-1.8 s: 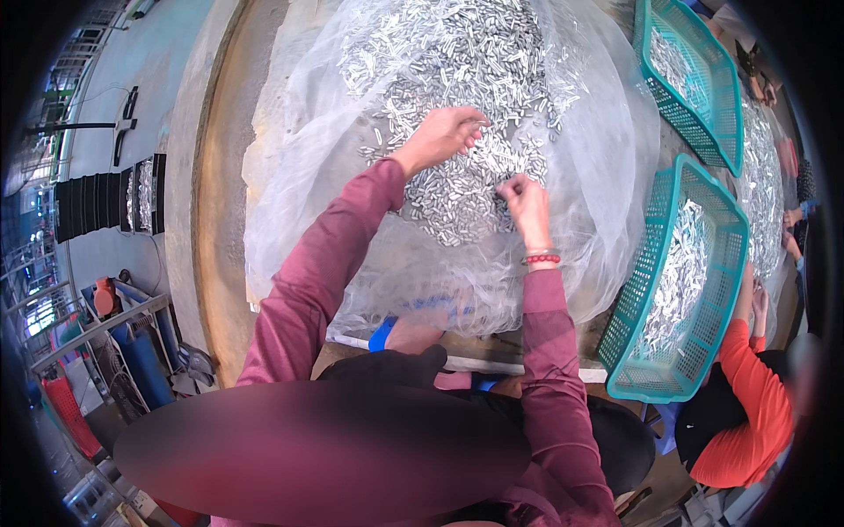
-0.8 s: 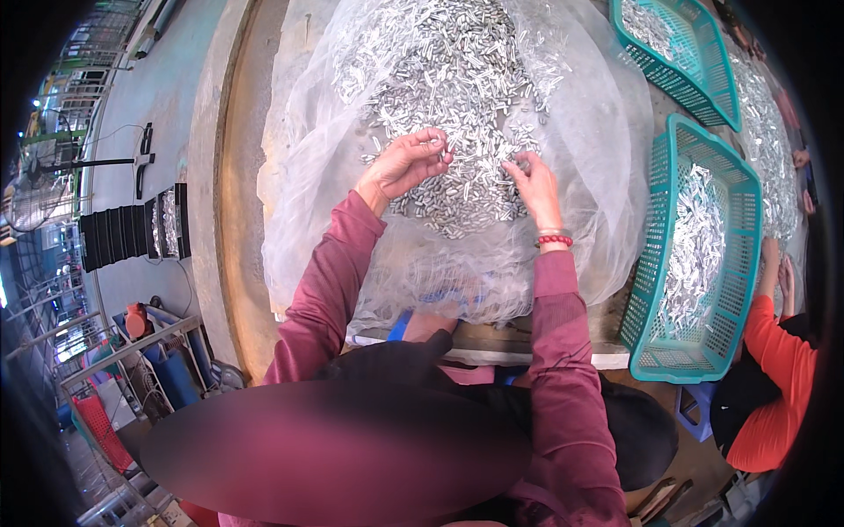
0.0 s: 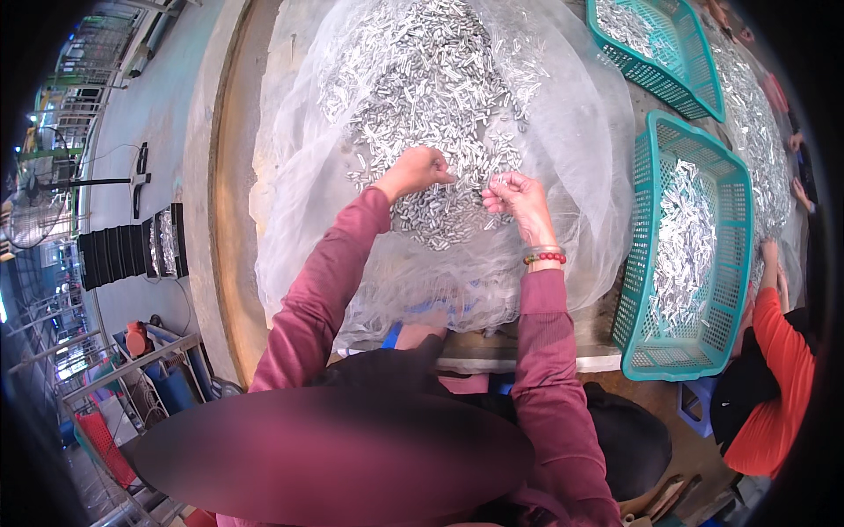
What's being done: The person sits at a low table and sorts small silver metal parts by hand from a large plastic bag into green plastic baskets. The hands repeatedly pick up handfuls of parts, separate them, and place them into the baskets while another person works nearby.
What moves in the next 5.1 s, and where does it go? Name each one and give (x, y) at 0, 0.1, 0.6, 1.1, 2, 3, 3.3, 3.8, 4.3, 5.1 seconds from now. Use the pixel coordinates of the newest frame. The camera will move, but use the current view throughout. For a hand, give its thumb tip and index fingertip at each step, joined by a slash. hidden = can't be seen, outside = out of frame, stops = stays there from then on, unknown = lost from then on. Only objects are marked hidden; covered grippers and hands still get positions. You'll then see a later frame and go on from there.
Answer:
handful of small silver parts: (501, 187) (502, 185) (505, 179) (476, 182) (485, 181) hidden hidden hidden (550, 206) (553, 205)
small bunch of silver parts: hidden hidden hidden hidden hidden hidden hidden (413, 165) (425, 171) (395, 191)
left hand: (452, 180)/(438, 173) (450, 177)/(435, 176) (435, 145)/(460, 145) (466, 149)/(487, 140) (500, 163)/(507, 147) (440, 152)/(447, 154) (481, 177)/(462, 170) (417, 145)/(409, 165) (439, 158)/(437, 162) (397, 178)/(399, 185)
right hand: (493, 181)/(490, 182) (496, 179)/(491, 182) (511, 172)/(500, 163) (507, 166)/(474, 160) (504, 165)/(488, 154) (483, 197)/(493, 198) (510, 172)/(507, 185) (495, 187)/(502, 194) (564, 182)/(554, 197) (485, 184)/(492, 180)

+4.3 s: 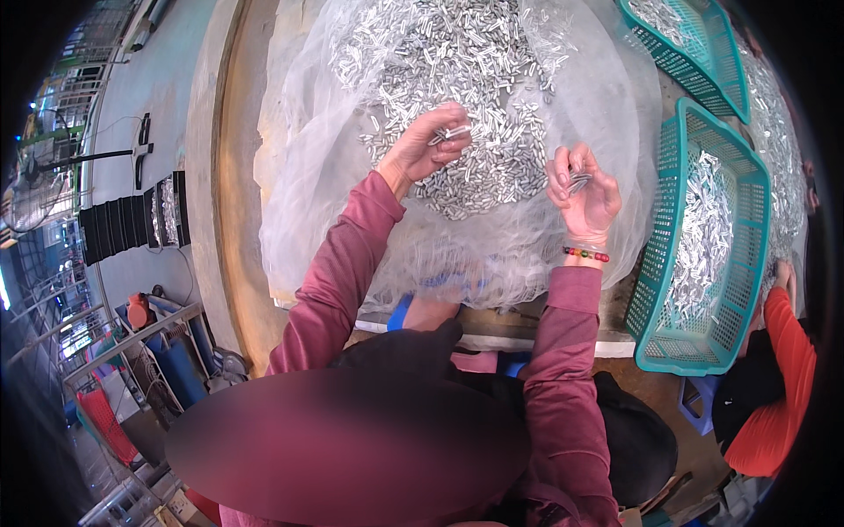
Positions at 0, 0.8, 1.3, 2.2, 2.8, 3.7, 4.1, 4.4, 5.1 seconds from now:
handful of small silver parts: (579, 182) (582, 181) (584, 181) (567, 173) (557, 168) (523, 173) (709, 219) hidden hidden
small bunch of silver parts: (446, 134) (413, 155) hidden hidden (426, 133) (520, 167) hidden hidden hidden
left hand: (461, 122)/(459, 126) (415, 141)/(417, 148) (483, 161)/(471, 149) (472, 174)/(478, 167) (436, 121)/(447, 120) (520, 172)/(528, 159) (482, 123)/(482, 104) (466, 155)/(476, 143) (435, 103)/(431, 127)
right hand: (596, 158)/(584, 172) (505, 153)/(513, 151) (595, 166)/(575, 180) (515, 144)/(528, 151) (559, 137)/(550, 153) (535, 146)/(503, 127) (737, 220)/(731, 188) (753, 282)/(753, 300) (497, 169)/(506, 151)

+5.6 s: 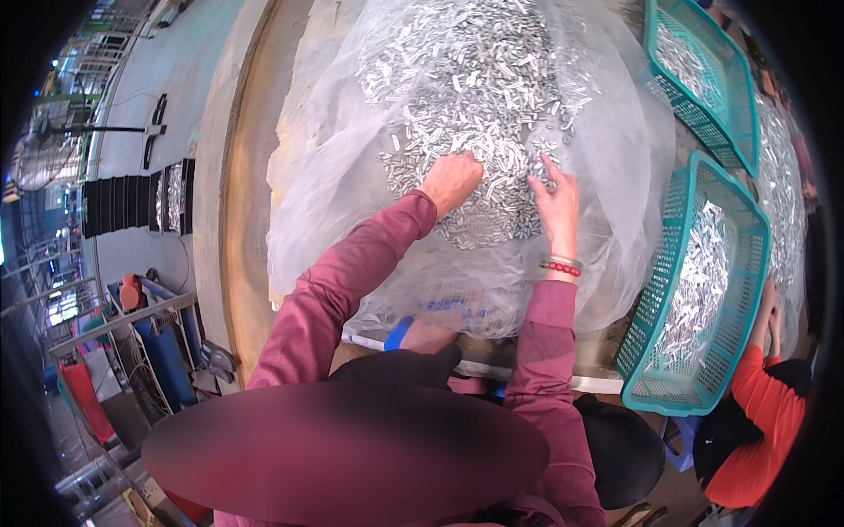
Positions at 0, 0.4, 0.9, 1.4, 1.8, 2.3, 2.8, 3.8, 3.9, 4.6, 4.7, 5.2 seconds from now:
small bunch of silver parts: hidden hidden hidden (455, 154) (466, 158) (460, 155) (454, 153) (492, 183) (491, 182) (456, 157) (459, 156) (468, 156)
handful of small silver parts: hidden hidden hidden hidden hidden (592, 200) (581, 203) (561, 211) (559, 210) (563, 207) stops
left hand: (467, 181)/(465, 173) (474, 167)/(469, 161) (508, 187)/(494, 175) (468, 143)/(466, 149) (464, 113)/(501, 140) (492, 176)/(495, 167) (460, 124)/(463, 144) (494, 188)/(497, 180) (491, 193)/(495, 184) (472, 144)/(478, 159) (486, 163)/(486, 166) (479, 171)/(478, 164)
right hand: (532, 179)/(539, 162) (510, 214)/(512, 209) (561, 194)/(564, 181) (519, 181)/(511, 168) (515, 177)/(524, 184) (604, 197)/(592, 179) (507, 185)/(516, 169) (563, 188)/(557, 186) (561, 187)/(555, 183) (498, 183)/(505, 186) (514, 179)/(517, 183) (573, 176)/(559, 180)

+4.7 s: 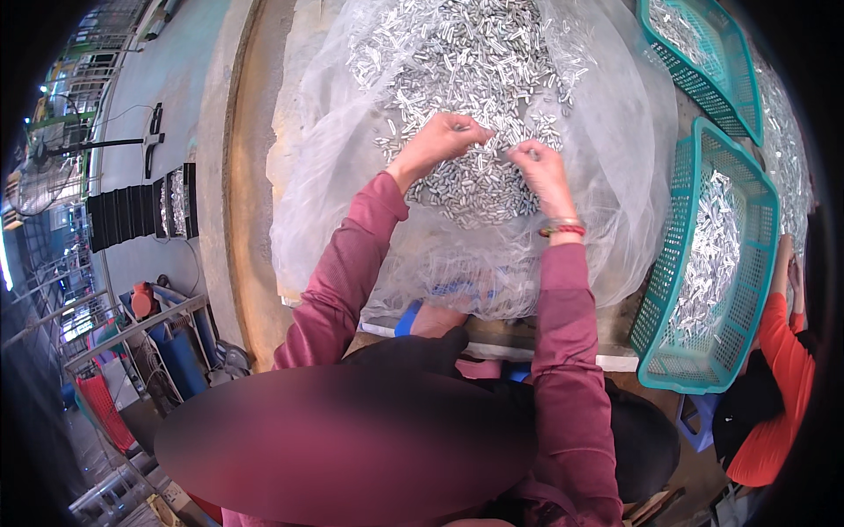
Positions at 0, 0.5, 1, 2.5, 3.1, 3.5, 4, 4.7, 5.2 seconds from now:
small bunch of silver parts: (455, 135) (466, 135) hidden hidden (437, 141) hidden hidden hidden hidden
handful of small silver parts: (567, 179) (570, 176) hidden hidden hidden hidden (573, 213) (721, 326) hidden
left hand: (484, 139)/(484, 143) (479, 149)/(477, 142) (470, 114)/(465, 122) (501, 190)/(495, 183) (459, 123)/(452, 138) (501, 146)/(484, 143) (488, 134)/(478, 129) (799, 314)/(783, 294) (716, 313)/(729, 300)
right hand: (514, 155)/(518, 158) (574, 147)/(560, 153) (556, 148)/(548, 147) (570, 130)/(574, 125) (521, 152)/(517, 147) (578, 175)/(575, 175) (590, 193)/(580, 199) (726, 325)/(733, 326) (689, 291)/(707, 298)

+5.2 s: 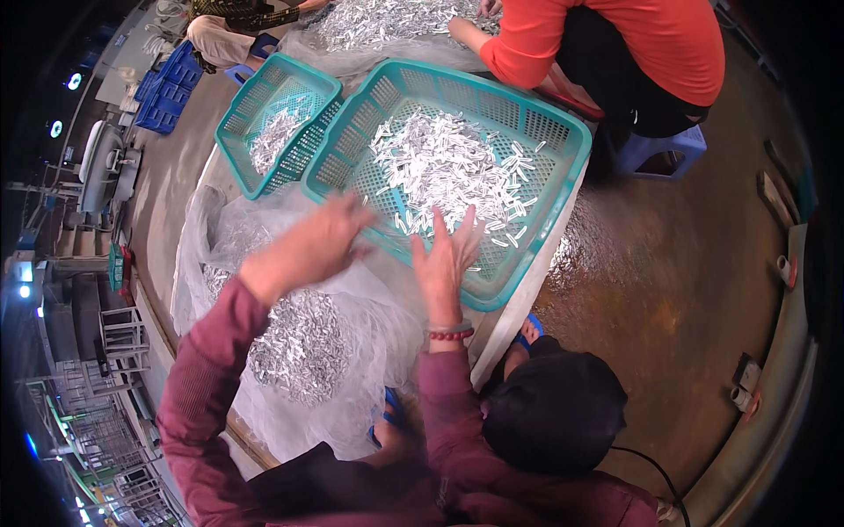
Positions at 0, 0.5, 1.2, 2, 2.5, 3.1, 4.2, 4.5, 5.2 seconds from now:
left hand: (365, 255)/(372, 222) (251, 376)/(253, 363) (321, 406)/(313, 385) (284, 378)/(281, 366) (283, 381)/(275, 367) (355, 379)/(349, 360) (346, 381)/(343, 367) (349, 383)/(346, 367) (346, 367)/(341, 355)
right hand: (411, 239)/(430, 207) (324, 290)/(316, 274) (246, 397)/(225, 386) (327, 332)/(324, 320) (351, 309)/(351, 295) (311, 346)/(275, 339) (417, 373)/(400, 359) (414, 400)/(400, 385) (392, 408)/(375, 392)

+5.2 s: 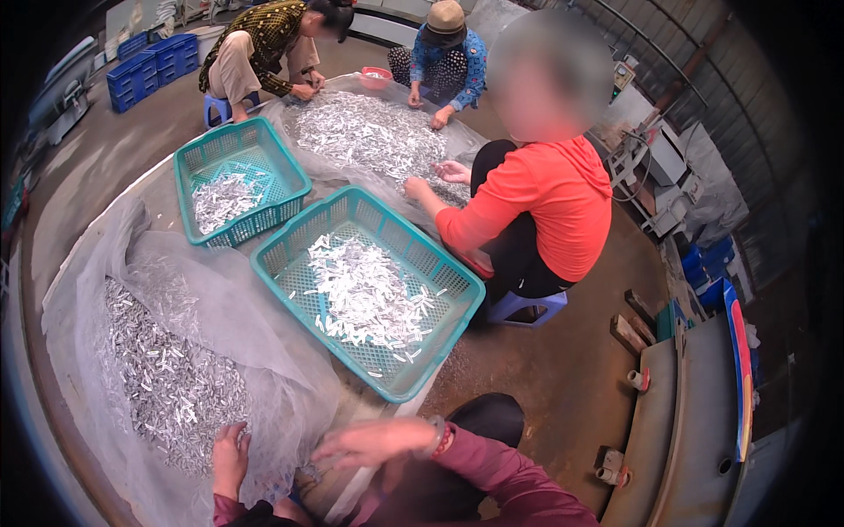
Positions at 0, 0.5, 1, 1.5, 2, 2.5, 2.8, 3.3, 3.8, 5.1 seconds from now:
left hand: (250, 441)/(245, 428) (211, 458)/(206, 446) (370, 518)/(389, 496) outside outside outside outside outside outside (227, 413)/(229, 400)
right hand: (337, 468)/(313, 457) (319, 415)/(338, 385) (452, 359)/(447, 343) (214, 394)/(204, 355) (119, 316)/(121, 306) (203, 354)/(207, 356) (224, 400)/(226, 409) (252, 409)/(252, 415) (192, 337)/(189, 338) (238, 343)/(239, 338)

